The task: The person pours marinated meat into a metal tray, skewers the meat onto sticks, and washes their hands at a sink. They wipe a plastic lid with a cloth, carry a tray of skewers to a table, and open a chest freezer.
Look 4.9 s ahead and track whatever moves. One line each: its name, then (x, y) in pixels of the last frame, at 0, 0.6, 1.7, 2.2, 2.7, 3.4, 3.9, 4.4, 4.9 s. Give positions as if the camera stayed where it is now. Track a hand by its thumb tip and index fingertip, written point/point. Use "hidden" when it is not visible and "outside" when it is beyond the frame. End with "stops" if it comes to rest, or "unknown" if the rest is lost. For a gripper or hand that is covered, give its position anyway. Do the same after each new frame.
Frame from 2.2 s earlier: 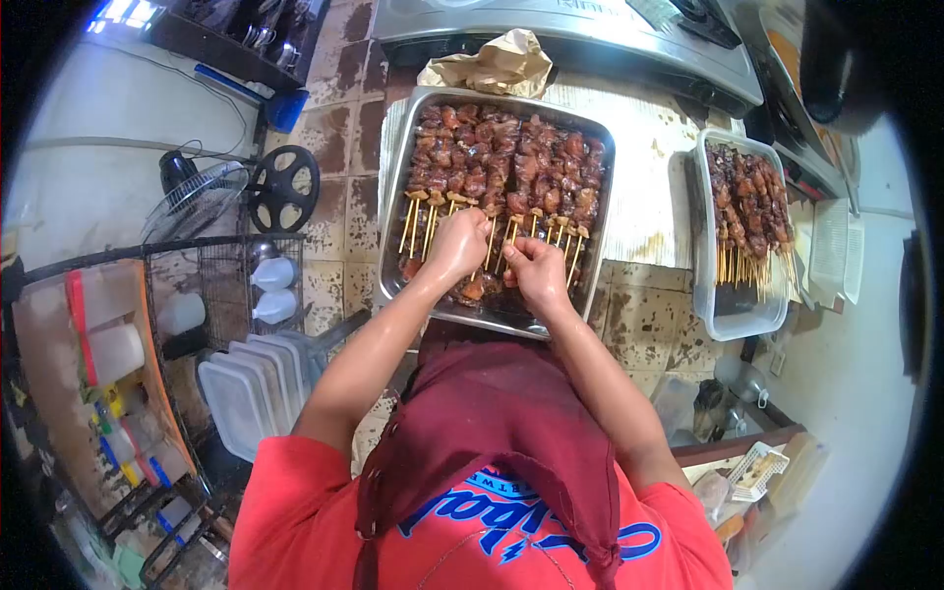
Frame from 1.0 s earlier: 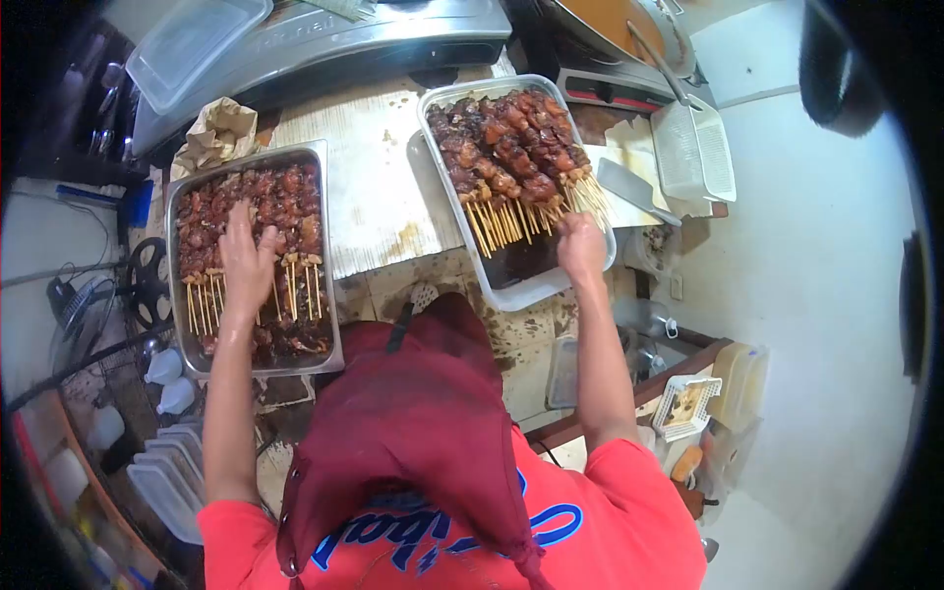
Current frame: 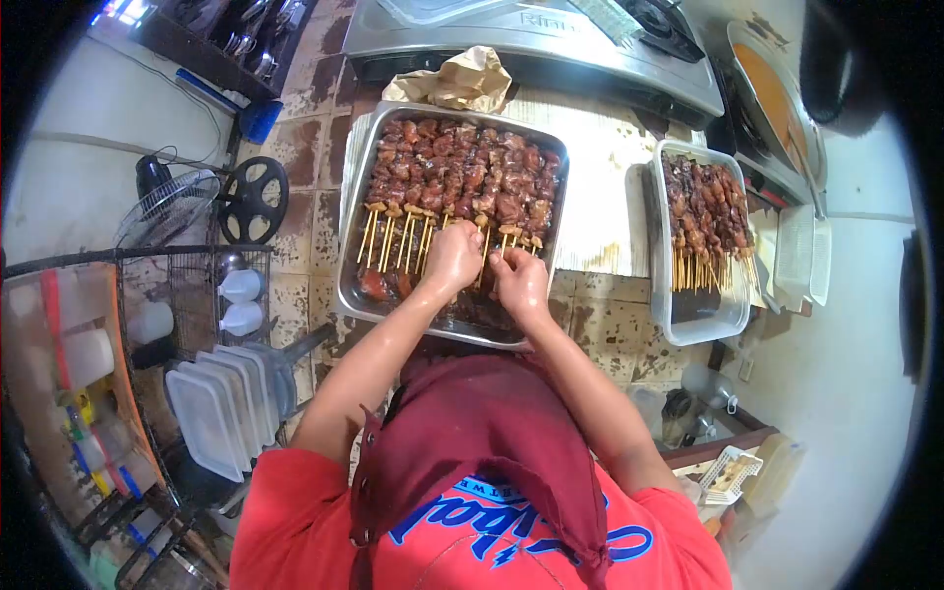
bunch of meat skewers: hidden hidden (658, 216) (530, 201) (531, 200) (532, 201) hidden hidden hidden
left hand: (477, 235)/(474, 240) (500, 211)/(480, 187) (646, 288)/(646, 282) (513, 249)/(507, 258) (510, 240)/(510, 249) (513, 241)/(510, 250) (562, 205)/(555, 161) (579, 193)/(562, 154) (632, 277)/(633, 270)
right hand: (493, 259)/(496, 260) (564, 251)/(565, 253) (647, 293)/(648, 288) (522, 268)/(532, 264) (526, 261)/(532, 267) (534, 261)/(539, 269) (736, 245)/(738, 242) (742, 272)/(746, 277) (723, 283)/(716, 287)

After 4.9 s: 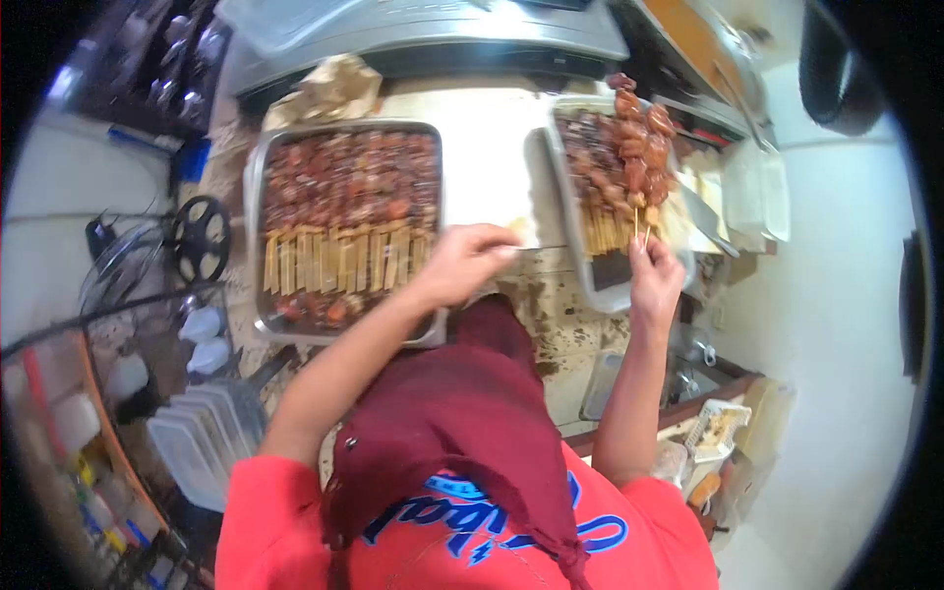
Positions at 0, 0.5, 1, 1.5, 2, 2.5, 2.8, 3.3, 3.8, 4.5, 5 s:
bunch of meat skewers: (643, 159) (305, 200) (278, 198) hidden hidden hidden hidden hidden hidden hidden hidden
bunch of meat skewers: hidden hidden hidden (633, 162) (647, 173) (651, 171) (648, 172) (405, 179) (287, 200) (293, 197) hidden
left hand: (511, 253)/(516, 245) (285, 257)/(288, 256) (266, 243)/(269, 246) (315, 191)/(295, 154) (358, 168)/(335, 138) (491, 217)/(490, 183) (453, 235)/(454, 205) (409, 274)/(417, 270) (292, 274)/(293, 279) (297, 254)/(292, 260) (340, 185)/(327, 148)
right hand: (636, 237)/(629, 244) (326, 275)/(328, 277) (284, 257)/(294, 262) (580, 206)/(588, 190) (668, 229)/(666, 229) (673, 222)/(672, 221) (669, 222)/(667, 221) (421, 254)/(420, 259) (310, 250)/(323, 247) (313, 243)/(324, 249) (648, 219)/(656, 212)

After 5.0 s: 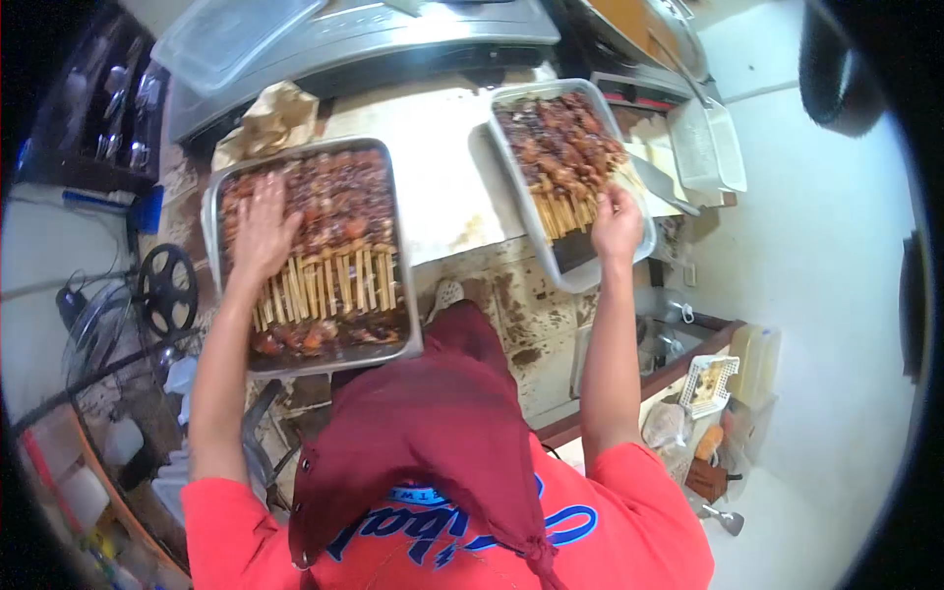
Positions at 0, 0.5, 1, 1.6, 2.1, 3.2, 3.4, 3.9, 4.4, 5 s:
bunch of meat skewers: (597, 143) (605, 139) (607, 131) (343, 210) (312, 213) (306, 213) (305, 213) (311, 210) hidden hidden
left hand: (295, 214)/(277, 179) (322, 196)/(301, 169) (438, 243)/(436, 224) (340, 268)/(341, 273) (312, 260)/(308, 267) (285, 275)/(281, 279) (305, 277)/(300, 283) (307, 275)/(301, 284) (351, 186)/(326, 151) (356, 195)/(333, 161)
right hand: (602, 195)/(609, 187) (639, 176)/(641, 177) (636, 176)/(639, 179) (365, 282)/(360, 281) (328, 274)/(340, 284) (325, 284)/(338, 283) (328, 285)/(335, 283) (335, 284)/(333, 279) (610, 198)/(612, 194) (622, 205)/(620, 202)

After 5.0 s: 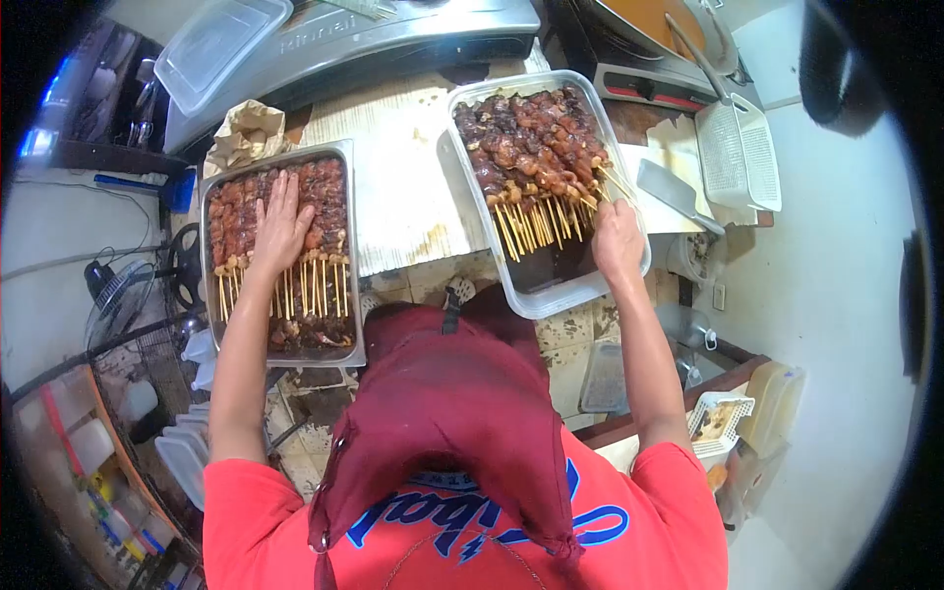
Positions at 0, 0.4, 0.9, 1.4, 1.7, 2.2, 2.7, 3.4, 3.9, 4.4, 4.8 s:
bunch of meat skewers: (568, 159) (508, 188) (285, 236) (290, 228) hidden hidden hidden hidden hidden hidden hidden
bunch of meat skewers: hidden hidden hidden hidden hidden (585, 150) (576, 139) (504, 164) (229, 229) (214, 240) (208, 239)
left hand: (310, 207)/(292, 173) (350, 281)/(357, 266) (300, 309)/(303, 311) (301, 294)/(292, 297) (279, 250)/(275, 226) (335, 217)/(317, 176) (409, 278)/(407, 251) (412, 300)/(423, 294) (240, 290)/(243, 290) (222, 285)/(225, 289) (208, 275)/(207, 279)
right hand: (606, 220)/(604, 216) (517, 278)/(514, 274) (303, 289)/(302, 289) (306, 292)/(316, 297) (302, 299)/(317, 305) (626, 196)/(628, 186) (628, 180)/(633, 178) (502, 264)/(504, 258) (256, 315)/(260, 306) (230, 300)/(240, 299) (224, 297)/(239, 302)

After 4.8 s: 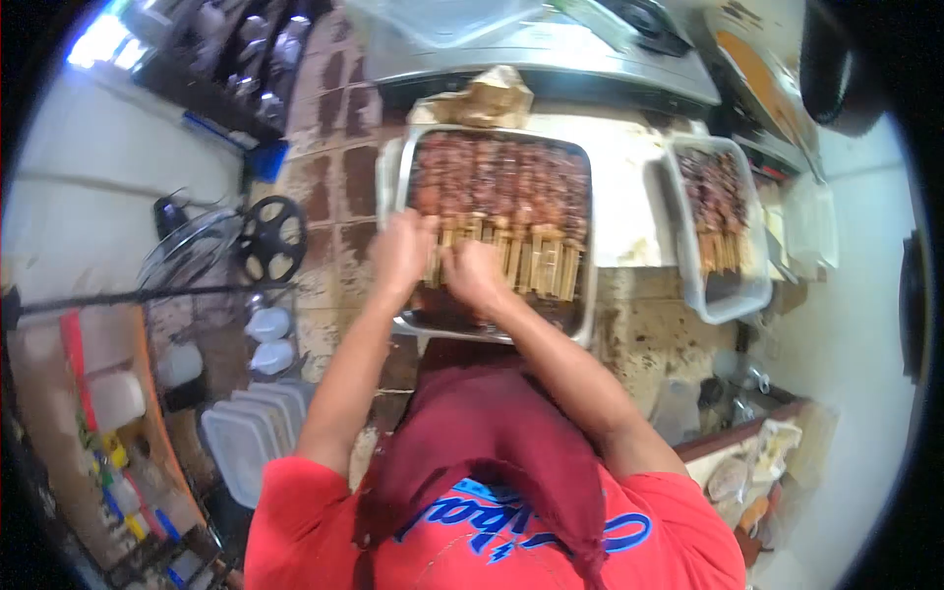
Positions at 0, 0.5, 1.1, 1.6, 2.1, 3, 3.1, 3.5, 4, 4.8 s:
bunch of meat skewers: hidden (734, 216) (717, 236) (726, 229) (535, 197) hidden hidden hidden hidden hidden
left hand: (431, 221)/(416, 227) (483, 185)/(464, 147) (693, 272)/(693, 249) (653, 295)/(648, 280) (530, 259)/(535, 260) (507, 200)/(495, 155) (512, 200)/(505, 155) (532, 186)/(524, 151) (576, 556)/(584, 554) outside
right hand: (443, 251)/(454, 263) (754, 265)/(755, 255) (722, 291)/(717, 287) (727, 286)/(724, 296) (524, 268)/(522, 263) (508, 299)/(515, 302) (543, 350)/(549, 351) (593, 507)/(592, 506) (454, 561)/(450, 557) outside

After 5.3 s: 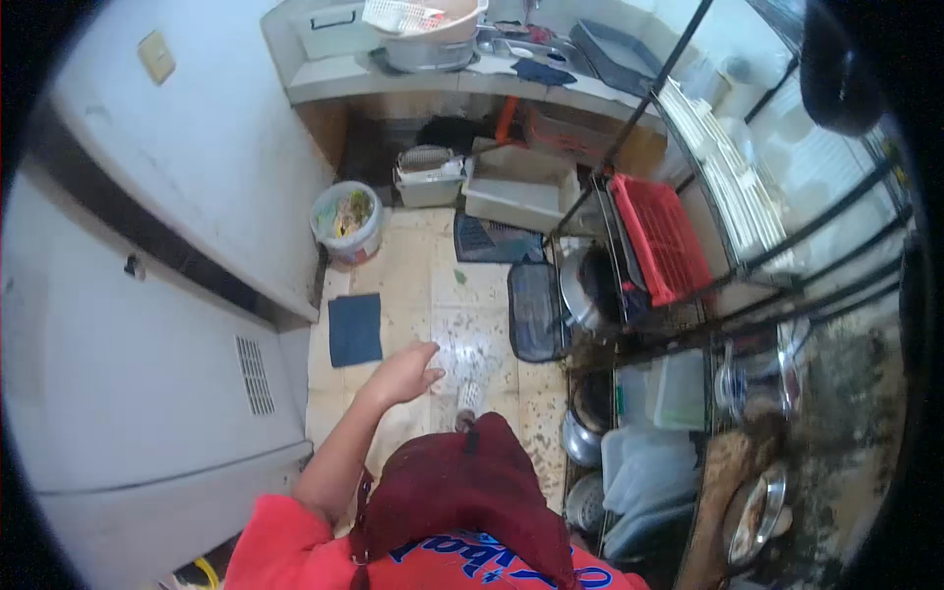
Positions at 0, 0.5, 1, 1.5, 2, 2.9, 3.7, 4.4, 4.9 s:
chrome faucet handle: hidden outside outside (539, 12) (539, 12) outside hidden hidden hidden
left hand: (441, 372)/(435, 349) (445, 148)/(440, 145) (526, 22)/(527, 28) (534, 24)/(533, 28) (549, 32)/(547, 35) (540, 48)/(537, 55) (471, 461)/(456, 474) (547, 552)/(543, 549) outside
right hand: (557, 516)/(559, 519) (539, 106)/(536, 110) outside (524, 27)/(522, 31) (543, 37)/(543, 42) outside (375, 313)/(369, 310) outside outside

